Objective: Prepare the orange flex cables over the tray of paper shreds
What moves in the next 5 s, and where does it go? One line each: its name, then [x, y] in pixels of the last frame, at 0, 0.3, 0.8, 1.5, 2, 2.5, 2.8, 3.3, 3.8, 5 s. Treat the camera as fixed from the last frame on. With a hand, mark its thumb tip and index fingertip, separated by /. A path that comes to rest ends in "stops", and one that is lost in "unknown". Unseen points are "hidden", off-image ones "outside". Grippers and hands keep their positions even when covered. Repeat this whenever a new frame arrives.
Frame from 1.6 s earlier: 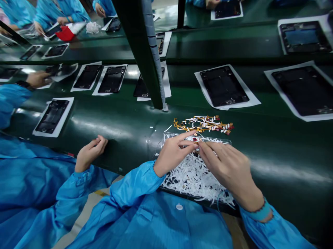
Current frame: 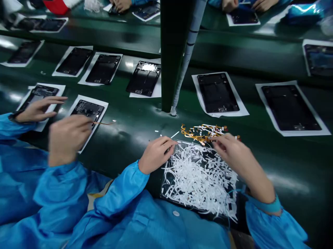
orange flex cable: hidden hidden hidden [231, 136] [239, 138] [244, 144] [244, 154] [225, 165] [219, 169] [221, 173]
orange flex cable with white backing: hidden hidden hidden [233, 132] [246, 137] [252, 140] stops
left hand: [174, 147]/[179, 145] [177, 145]/[181, 144] [191, 147]/[194, 146] [215, 144]/[218, 141] [221, 136]/[221, 133] [240, 144]/[242, 142] [246, 156]/[247, 152] [223, 162]/[227, 162] [217, 171]/[219, 168] [217, 175]/[220, 171]
right hand: [215, 143]/[212, 140] [228, 138]/[226, 135] [233, 133]/[231, 134] [242, 138]/[238, 141] [253, 145]/[248, 146] [250, 150]/[245, 149] [245, 159]/[241, 151] [224, 170]/[219, 160] [221, 173]/[216, 165] [223, 175]/[217, 172]

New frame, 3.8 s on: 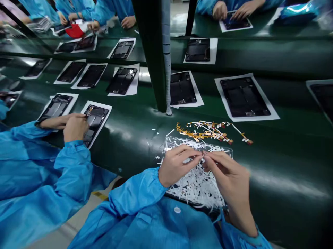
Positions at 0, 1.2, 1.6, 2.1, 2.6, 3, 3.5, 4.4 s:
orange flex cable: [203, 156] [206, 162] [204, 162] [204, 164] [207, 163] [220, 164] [204, 173] [204, 158]
left hand: [200, 157]/[202, 155] [203, 163]/[205, 159] [199, 159]/[200, 158] [201, 160]/[204, 161] [206, 165]/[207, 161] [185, 153]/[185, 155] [209, 165]/[207, 163] [204, 161]/[201, 164]
right hand: [205, 160]/[201, 154] [208, 163]/[204, 162] [207, 162]/[203, 162] [209, 167]/[206, 166] [209, 167]/[204, 164] [232, 168]/[226, 169] [210, 170]/[207, 148] [208, 162]/[206, 162]

